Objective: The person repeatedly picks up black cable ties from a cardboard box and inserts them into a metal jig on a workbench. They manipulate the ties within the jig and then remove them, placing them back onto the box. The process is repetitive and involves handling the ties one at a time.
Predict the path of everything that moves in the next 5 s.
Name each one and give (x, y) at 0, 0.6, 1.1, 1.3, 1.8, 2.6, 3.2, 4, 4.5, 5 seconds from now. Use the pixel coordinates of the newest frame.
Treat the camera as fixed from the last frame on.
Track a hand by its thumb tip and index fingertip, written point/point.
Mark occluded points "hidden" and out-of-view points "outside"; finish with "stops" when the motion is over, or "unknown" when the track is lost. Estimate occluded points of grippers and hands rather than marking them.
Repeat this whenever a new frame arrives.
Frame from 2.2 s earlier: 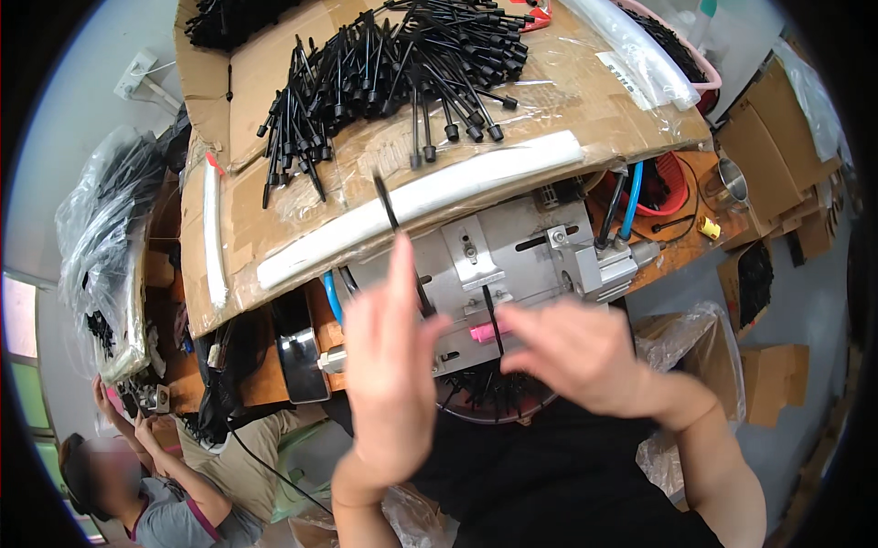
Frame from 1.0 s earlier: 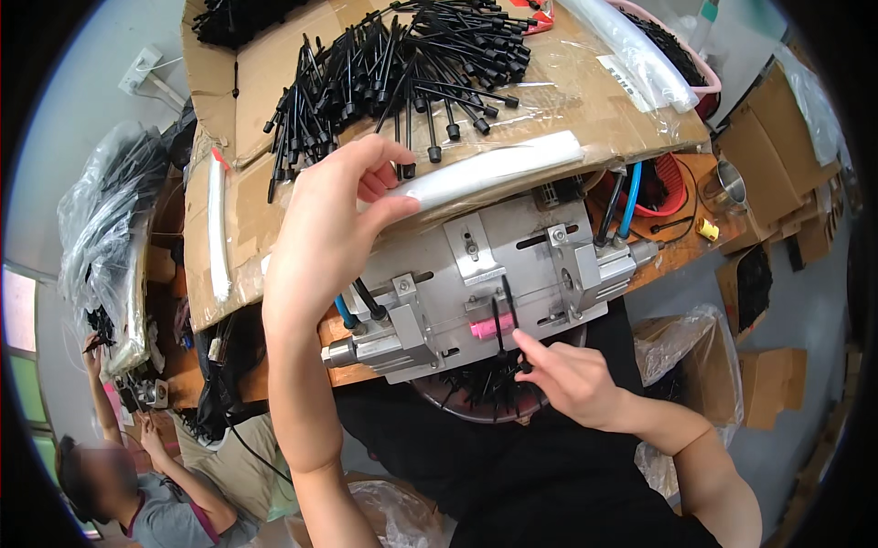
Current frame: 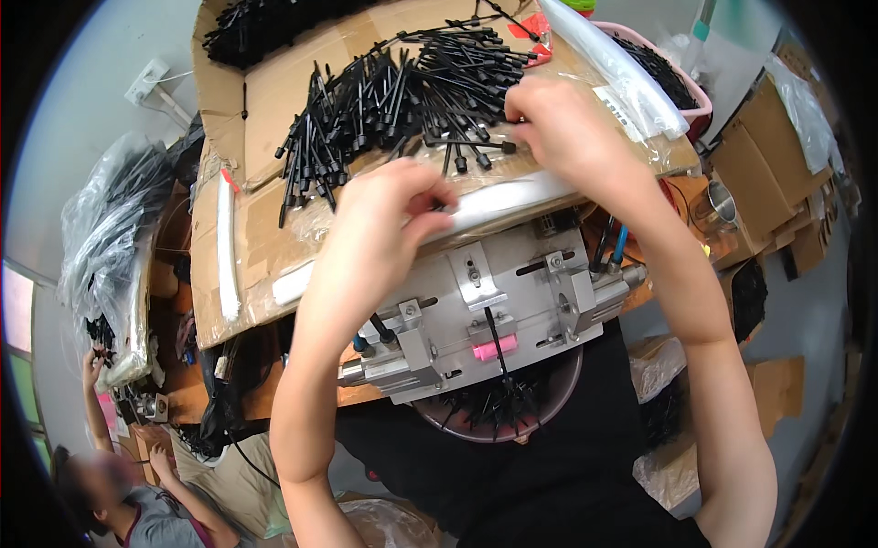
black cable tie: (409, 153) (499, 324) hidden hidden hidden hidden hidden hidden hidden hidden
black cable tie: hidden (630, 139) (496, 337) (496, 333) hidden hidden hidden hidden hidden hidden
black cable tie: (473, 144) (473, 144) (473, 144) (473, 144) (553, 143) (605, 132) stops
black cable tie: hidden (386, 171) (386, 171) (386, 171) (365, 170) (493, 326) (503, 345) hidden hidden hidden
black cable tie: hidden hidden hidden hidden hidden (541, 35) (548, 135) (622, 131) (524, 338) (493, 340)
black cable tie: hidden (389, 186) (389, 186) (389, 186) (389, 186) (389, 186) (389, 186) (495, 330) (506, 350) hidden
black cable tie: hidden hidden hidden hidden hidden hidden hidden (401, 178) (401, 178) (414, 208)
left hand: (442, 219)/(439, 197) (506, 387)/(505, 338) (407, 341)/(402, 293) (390, 338)/(390, 298) (338, 207)/(345, 190) (512, 386)/(502, 341) (440, 331)/(458, 276) (520, 390)/(508, 343) (432, 255)/(435, 198) (428, 215)/(408, 200)
right hand: (517, 125)/(513, 113) (636, 208)/(631, 180) (513, 395)/(504, 353) (510, 392)/(499, 349) (577, 134)/(574, 123) (575, 34)/(549, 39) (547, 123)/(544, 108) (639, 190)/(628, 156) (530, 395)/(529, 354) (518, 376)/(498, 339)

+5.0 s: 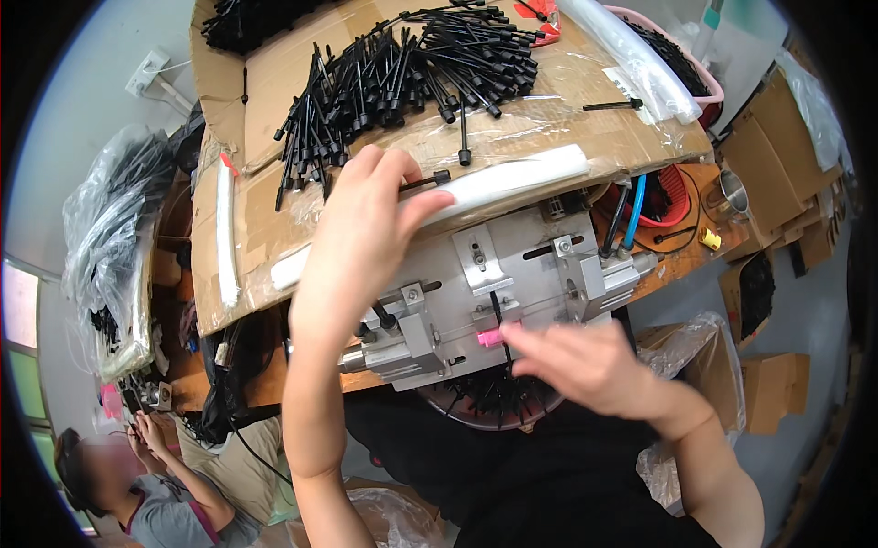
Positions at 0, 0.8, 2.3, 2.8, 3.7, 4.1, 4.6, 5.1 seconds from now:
black cable tie: (417, 184) (506, 310) hidden hidden hidden hidden hidden hidden
black cable tie: (464, 133) (629, 119) hidden hidden hidden hidden hidden hidden
black cable tie: hidden hidden (395, 152) (483, 317) hidden hidden hidden hidden
black cable tie: hidden hidden hidden (604, 97) (499, 322) hidden hidden hidden
black cable tie: hidden hidden hidden (392, 161) (398, 161) (500, 323) (503, 329) hidden
black cable tie: hidden hidden hidden hidden hidden (393, 146) (393, 146) (409, 177)
left hand: (433, 192)/(412, 177) (516, 371)/(511, 327) (388, 154)/(391, 142) (499, 388)/(496, 339) (390, 201)/(398, 186) (511, 387)/(506, 342) (464, 328)/(466, 266) (389, 255)/(404, 229)
right hand: (526, 365)/(506, 325) (662, 194)/(645, 149) (459, 73)/(449, 63) (676, 109)/(619, 79) (517, 379)/(507, 338) (550, 371)/(556, 323) (569, 239)/(571, 205) (558, 51)/(548, 36)

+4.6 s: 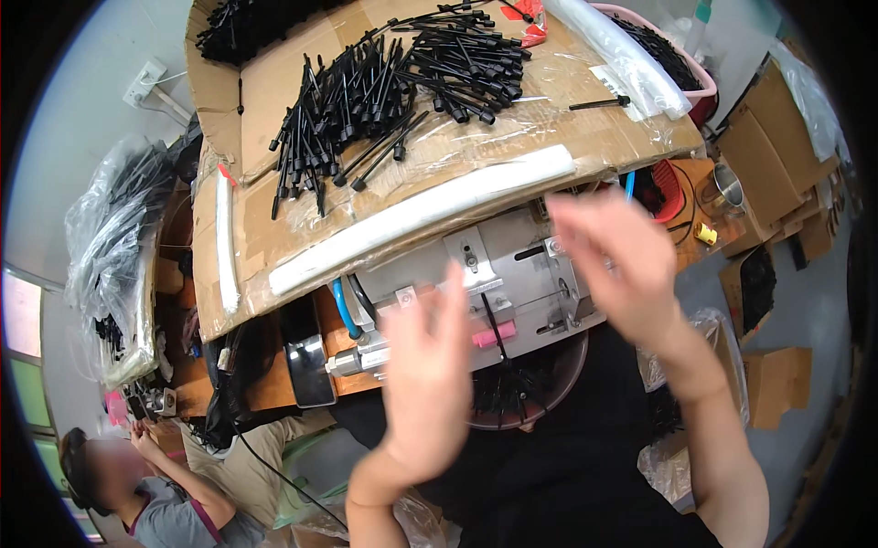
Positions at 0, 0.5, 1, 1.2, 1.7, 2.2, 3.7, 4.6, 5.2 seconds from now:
black cable tie: (384, 156) (399, 186) (496, 311) (484, 314) hidden hidden hidden hidden hidden
black cable tie: hidden (519, 52) (627, 74) (564, 318) (495, 320) (498, 334) hidden hidden hidden
black cable tie: hidden (375, 152) (375, 152) (375, 152) (370, 162) (345, 195) hidden hidden hidden
black cable tie: hidden hidden hidden hidden hidden (415, 147) (386, 180) (500, 330) hidden
black cable tie: hidden hidden hidden hidden hidden (431, 137) (423, 155) (525, 320) (498, 331)
left hand: (458, 330)/(456, 270) (383, 261)/(396, 236) (506, 377)/(506, 327) (493, 379)/(494, 325) (347, 195)/(349, 186) (316, 261)/(337, 211) (365, 233)/(370, 215) (506, 389)/(489, 337) (469, 335)/(458, 264)
right hand: (557, 241)/(556, 207) (542, 56)/(531, 41) (690, 124)/(648, 93) (570, 323)/(574, 290) (509, 380)/(498, 336) (549, 286)/(551, 259) (426, 174)/(423, 148) (538, 374)/(533, 335) (536, 359)/(529, 309)

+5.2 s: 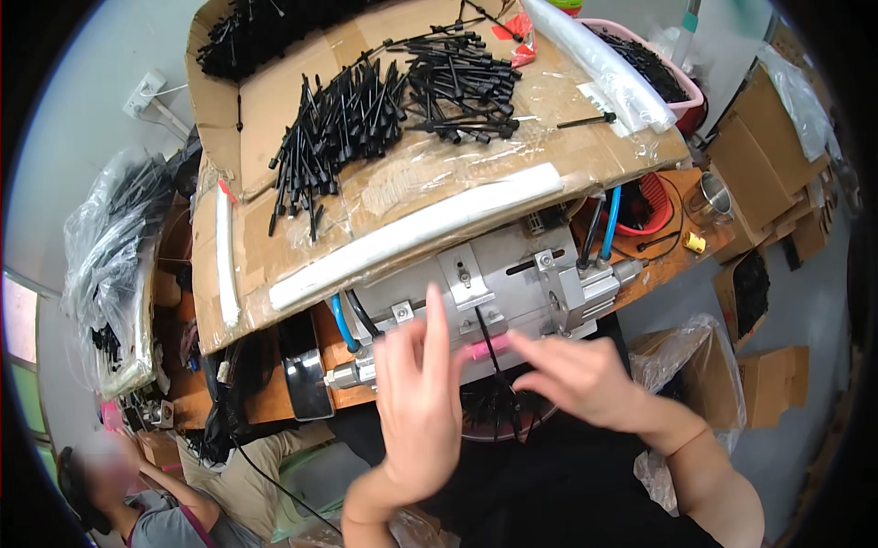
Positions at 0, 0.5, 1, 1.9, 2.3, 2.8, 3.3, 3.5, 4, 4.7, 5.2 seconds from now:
black cable tie: hidden hidden (405, 173) (481, 323) hidden hidden hidden hidden hidden hidden hidden
black cable tie: hidden hidden hidden (553, 333) (486, 333) hidden hidden hidden hidden hidden hidden
black cable tie: hidden hidden hidden (373, 198) (379, 197) (490, 328) (493, 337) hidden hidden hidden hidden
black cable tie: hidden hidden hidden hidden hidden (466, 119) (554, 100) (502, 315) (487, 337) (492, 342) hidden
black cable tie: hidden hidden hidden hidden hidden hidden hidden hidden (371, 174) (326, 238) (489, 326)
black cable tie: hidden hidden hidden hidden hidden hidden hidden (526, 148) (526, 148) (526, 148) (572, 68)
left hand: (461, 347)/(449, 279) (440, 175)/(426, 152) (380, 224)/(375, 207) (500, 390)/(491, 332) (383, 239)/(380, 216) (510, 391)/(500, 345) (408, 242)/(415, 211) (394, 175)/(401, 151) (348, 200)/(359, 169) (393, 348)/(341, 268) (505, 389)/(499, 340)
right hand: (528, 370)/(519, 320) (532, 77)/(510, 57) (440, 110)/(427, 103) (557, 350)/(555, 314) (500, 391)/(491, 348) (477, 117)/(460, 104) (599, 163)/(583, 128) (529, 369)/(512, 336) (519, 393)/(497, 355) (553, 348)/(521, 314) (596, 86)/(576, 78)

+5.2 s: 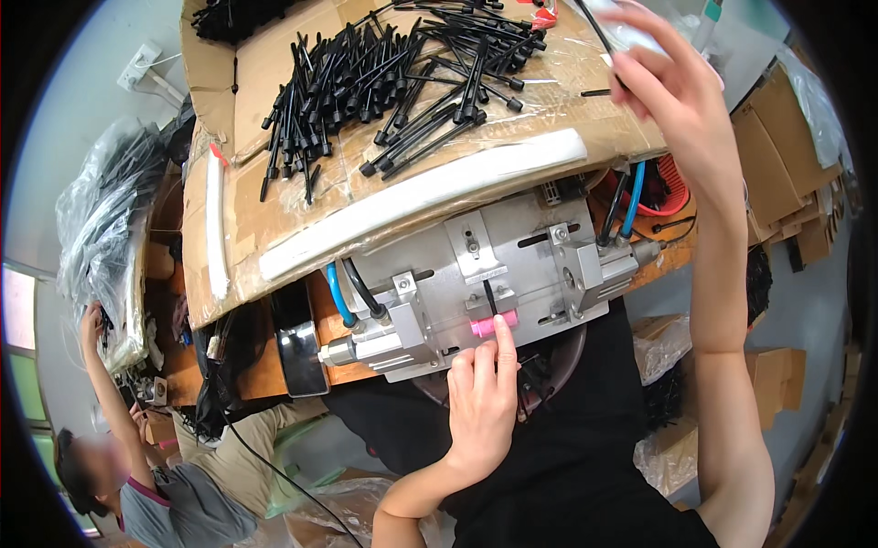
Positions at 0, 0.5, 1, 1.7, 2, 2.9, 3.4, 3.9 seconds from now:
black cable tie: (597, 32) (498, 311) (489, 323) hidden hidden hidden hidden hidden
black cable tie: (402, 145) (398, 148) (377, 158) (493, 301) (498, 318) hidden hidden hidden
black cable tie: hidden hidden hidden (618, 35) (529, 308) (492, 323) hidden hidden
black cable tie: hidden hidden hidden (438, 178) (438, 178) (448, 163) (477, 313) hidden
black cable tie: hidden hidden hidden hidden hidden hidden (580, 53) (559, 348)
left hand: (506, 369)/(502, 318) (365, 168)/(375, 149) (348, 212)/(357, 155) (495, 370)/(500, 315) (435, 311)/(458, 261) (470, 166)/(436, 148) (503, 386)/(493, 336) (488, 355)/(492, 290)
right hand: (618, 55)/(596, 45) (515, 371)/(505, 331) (535, 239)/(506, 198) (648, 105)/(620, 75) (532, 372)/(533, 323) (450, 111)/(438, 104) (656, 90)/(608, 59) (554, 360)/(552, 325)

